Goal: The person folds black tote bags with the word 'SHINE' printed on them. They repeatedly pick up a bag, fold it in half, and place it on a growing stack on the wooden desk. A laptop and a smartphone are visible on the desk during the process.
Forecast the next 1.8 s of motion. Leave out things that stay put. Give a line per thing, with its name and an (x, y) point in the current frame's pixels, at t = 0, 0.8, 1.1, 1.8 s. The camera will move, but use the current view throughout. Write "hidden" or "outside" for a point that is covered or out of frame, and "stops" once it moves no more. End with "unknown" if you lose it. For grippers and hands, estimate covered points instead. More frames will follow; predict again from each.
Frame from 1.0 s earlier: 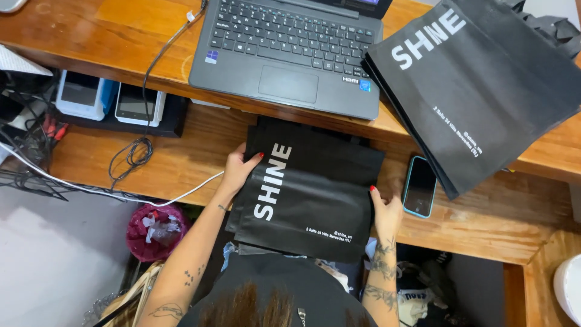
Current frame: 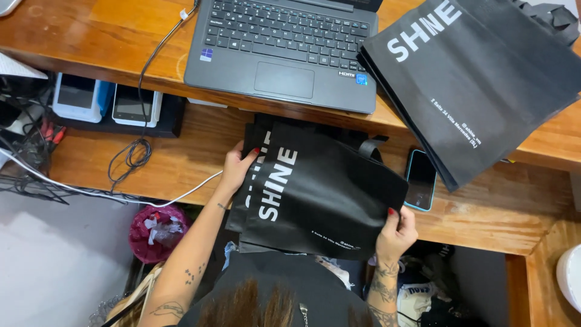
black SHINE tote bag: (324, 194) (439, 106) (488, 68) (478, 73)

